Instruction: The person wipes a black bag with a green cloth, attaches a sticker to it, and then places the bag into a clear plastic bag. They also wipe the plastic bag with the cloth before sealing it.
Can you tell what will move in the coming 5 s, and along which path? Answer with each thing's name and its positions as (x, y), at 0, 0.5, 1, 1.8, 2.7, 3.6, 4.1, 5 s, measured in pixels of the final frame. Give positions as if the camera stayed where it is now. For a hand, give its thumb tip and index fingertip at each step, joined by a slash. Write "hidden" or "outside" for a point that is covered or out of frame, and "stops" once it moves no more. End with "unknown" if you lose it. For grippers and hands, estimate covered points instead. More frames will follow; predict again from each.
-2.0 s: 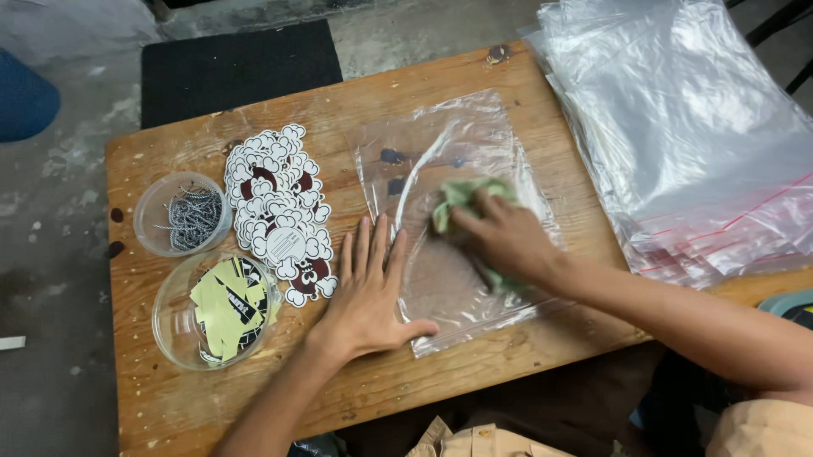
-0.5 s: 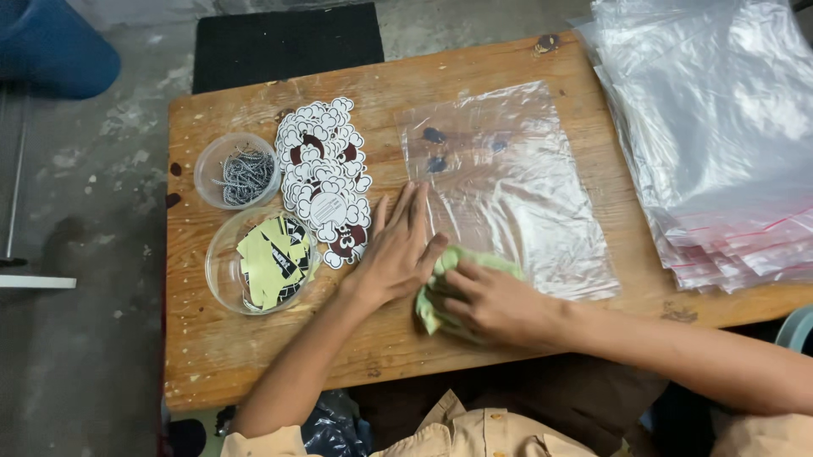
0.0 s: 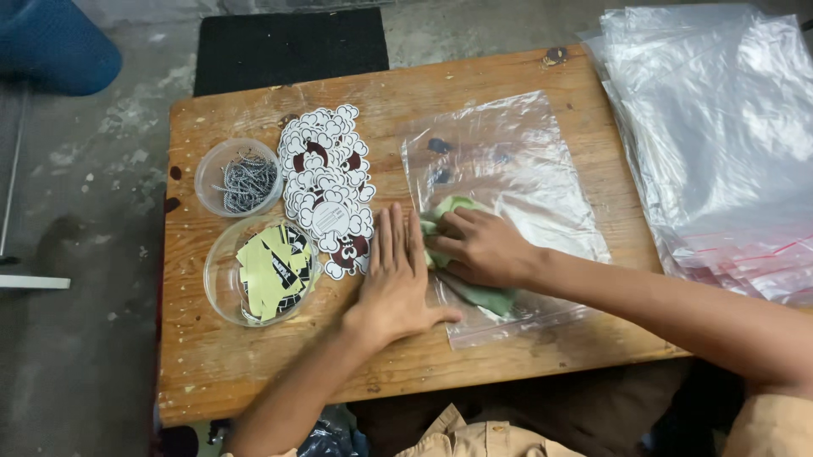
green cloth: (465, 248) (442, 121) (487, 210) (544, 240) (475, 214) (425, 177) (584, 162) outside
clear zip plastic bag: (503, 216) (503, 216) (503, 216) (503, 216) (503, 216) (503, 216) (503, 216) (555, 182)
left hand: (464, 326)/(414, 217) (465, 321)/(444, 228) (466, 331)/(443, 241) (474, 323)/(448, 240) (434, 245)/(431, 190) (457, 321)/(428, 218) (469, 314)/(477, 263) (464, 179)/(476, 110)
right hand: (447, 264)/(433, 247) (437, 97)/(442, 91) (476, 197)/(473, 176) (547, 233)/(537, 202) (444, 254)/(434, 234) (400, 170)/(400, 157) (579, 106)/(589, 94) (802, 166)/(635, 239)

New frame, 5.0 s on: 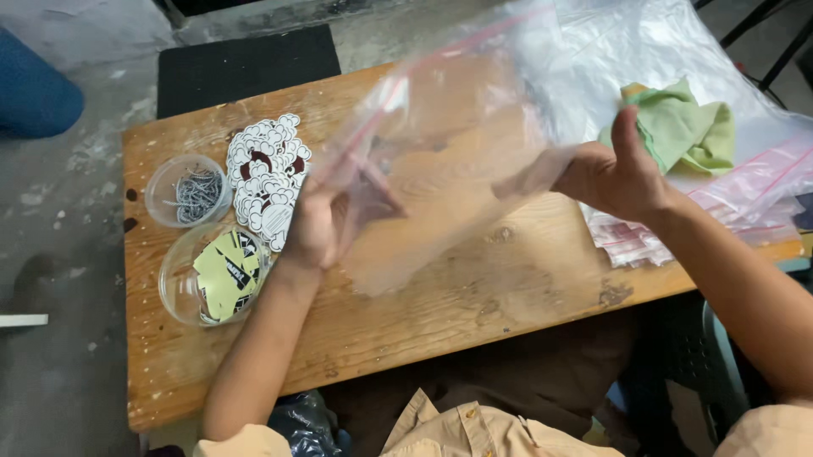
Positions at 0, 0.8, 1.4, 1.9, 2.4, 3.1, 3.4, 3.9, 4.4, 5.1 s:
green cloth: (676, 127) (676, 127) (615, 106) (388, 215) (382, 240) (355, 124) (376, 226) (476, 96) (425, 238) (499, 249)
clear zip plastic bag: (445, 152) (441, 223) (437, 209) stops
left hand: (361, 159)/(374, 98) (401, 236)/(402, 197) (358, 223)/(378, 188) (363, 218)/(360, 176) (376, 280)/(366, 191) (405, 290)/(383, 210) (414, 298)/(380, 202) (412, 301)/(378, 205) (424, 340)/(392, 225) (420, 343)/(401, 227)
right hand: (629, 110)/(522, 196) (634, 96)/(705, 73) (633, 101)/(631, 65) (394, 257)/(377, 234) (413, 259)/(400, 234) (365, 113)/(362, 96) (399, 249)/(381, 224) (490, 92)/(490, 78) (431, 257)/(415, 234) (506, 268)/(496, 235)

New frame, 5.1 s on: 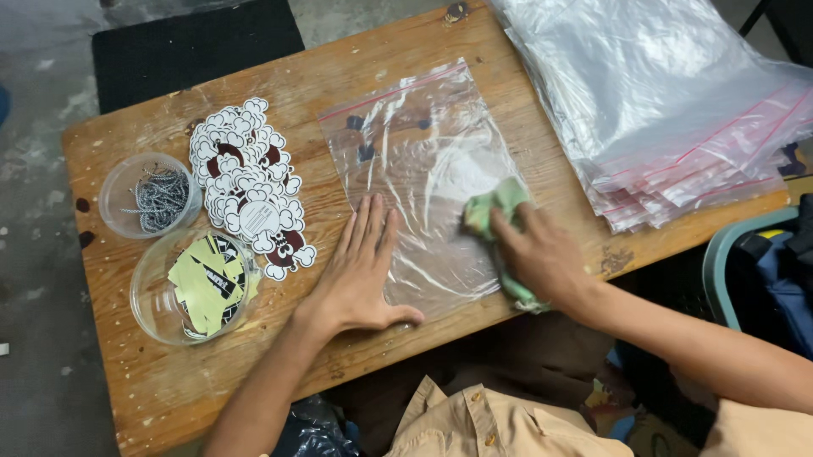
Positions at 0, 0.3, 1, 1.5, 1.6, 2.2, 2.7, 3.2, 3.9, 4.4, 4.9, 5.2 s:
green cloth: (500, 228) (489, 191) (428, 235) (367, 117) (384, 100) (462, 86) (482, 221) (447, 294) (426, 264) (365, 117) (630, 81) (645, 76)
clear zip plastic bag: (428, 190) (428, 190) (428, 190) (428, 190) (428, 190) (428, 190) (428, 190) (428, 190) (428, 190) (428, 190) (440, 191) (449, 177)
left hand: (425, 333)/(392, 214) (387, 243)/(385, 201) (387, 279)/(356, 184) (409, 296)/(360, 197) (407, 295)/(362, 196) (412, 296)/(377, 213) (421, 310)/(393, 223) (389, 244)/(395, 224) (354, 250)/(359, 187) (398, 290)/(364, 199) (414, 286)/(416, 250) (424, 254)/(429, 254)
right hand: (503, 245)/(491, 212) (500, 213)/(488, 187) (425, 252)/(398, 232) (320, 137)/(316, 114) (337, 92)/(343, 80) (453, 87)/(454, 71) (472, 228)/(457, 200) (431, 327)/(420, 314) (413, 287)/(396, 271) (314, 124)/(319, 112) (630, 18)/(647, 1) (605, 103)/(612, 50)

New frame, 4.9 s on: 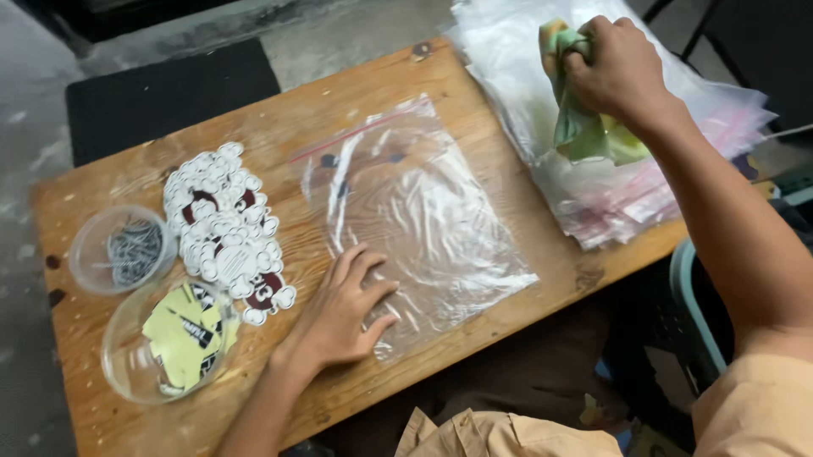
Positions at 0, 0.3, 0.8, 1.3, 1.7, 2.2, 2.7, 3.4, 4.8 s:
green cloth: (584, 108) (595, 104) (603, 104) stops
clear zip plastic bag: (413, 226) (415, 213) (428, 156) (409, 205) (403, 189) (398, 185) (394, 172) (358, 178) (358, 178)
left hand: (395, 321)/(395, 285) (402, 290)/(407, 289) (272, 136)/(283, 146) (375, 225)/(374, 203) (427, 297)/(416, 283) (424, 280)/(415, 277) (366, 288)/(355, 261) (685, 317)/(668, 295) outside
right hand: (574, 56)/(587, 40) (560, 133)/(561, 86) (602, 138)/(485, 201) (478, 200)/(481, 201) (482, 204)/(485, 196) (453, 258)/(460, 251) (499, 216)/(495, 199) outside outside

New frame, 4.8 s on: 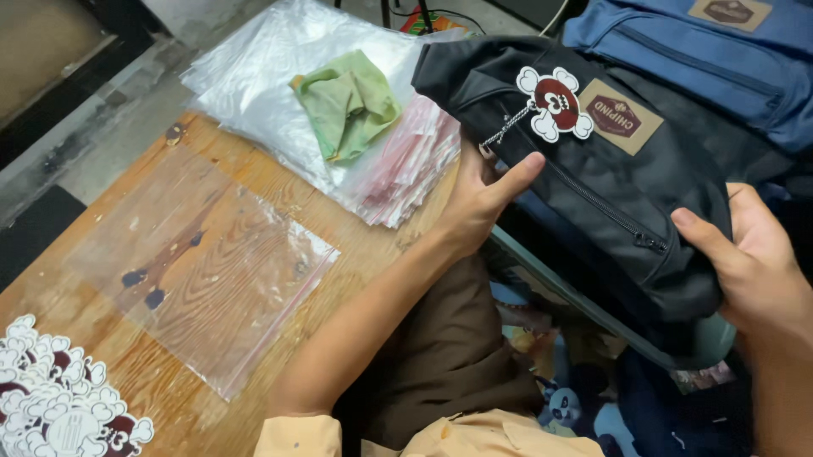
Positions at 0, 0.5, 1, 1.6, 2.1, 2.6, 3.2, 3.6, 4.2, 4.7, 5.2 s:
clear zip plastic bag: (203, 267) (203, 267) (203, 267) (202, 240) (208, 236) (207, 242) (206, 237) (212, 235) (210, 242) (222, 234) (217, 236)
black waist bag with skull tag: (591, 171) (314, 252) (264, 316) (314, 270) (376, 288) (378, 304) (265, 299) (235, 286) (218, 264) (205, 248) (200, 248)
left hand: (536, 159)/(509, 108) (268, 243)/(258, 221) (220, 310)/(211, 298) (262, 343)/(249, 330) (232, 335)/(227, 334) (228, 303)/(224, 317) (229, 322)/(224, 322) (300, 394)/(232, 317) (278, 398)/(202, 332) (253, 350)/(224, 340) (247, 364)/(209, 339)
right hand: (685, 213)/(693, 186) (427, 223)/(431, 231) (261, 290)/(285, 289) (287, 254)/(305, 246) (365, 267)/(368, 261) (357, 277)/(362, 271) (256, 277)/(265, 271) (284, 289)/(280, 255) (297, 296)/(263, 238) (302, 264)/(289, 260) (281, 293)/(254, 262)

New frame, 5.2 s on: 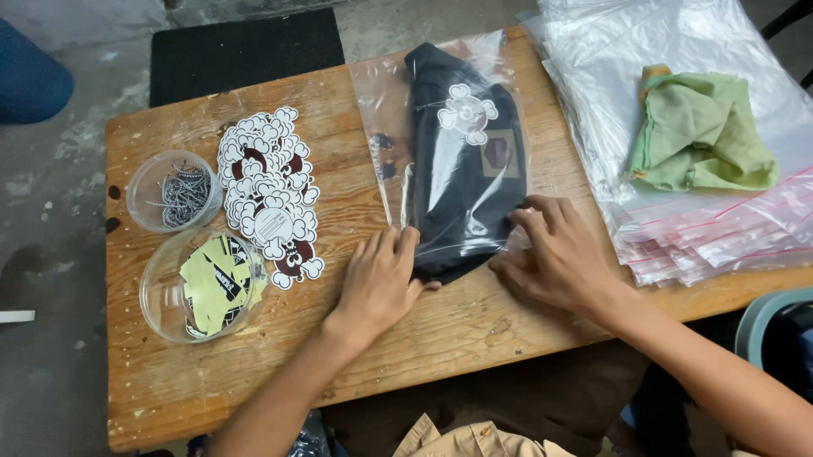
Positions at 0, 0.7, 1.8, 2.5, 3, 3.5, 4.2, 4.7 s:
clear zip plastic bag: (445, 150) (443, 150) (431, 160) (436, 158) (436, 158) (405, 182) (337, 212) (337, 212)
black waist bag with skull tag: (464, 163) (457, 156) (452, 167) (454, 162) (451, 160) (418, 182) (340, 210) (340, 210)
left hand: (418, 286)/(416, 244) (405, 258)/(402, 240) (409, 284)/(412, 255) (421, 281)/(429, 260) (412, 275)/(427, 257) (404, 329)/(401, 298) (136, 348)/(136, 344) (104, 328)/(113, 328)
right hand: (501, 257)/(513, 217) (547, 226)/(537, 209) (478, 251)/(494, 210) (510, 243)/(512, 250) (506, 257)/(494, 259) (445, 282)/(458, 272) (213, 315)/(192, 301) (147, 312)/(139, 312)

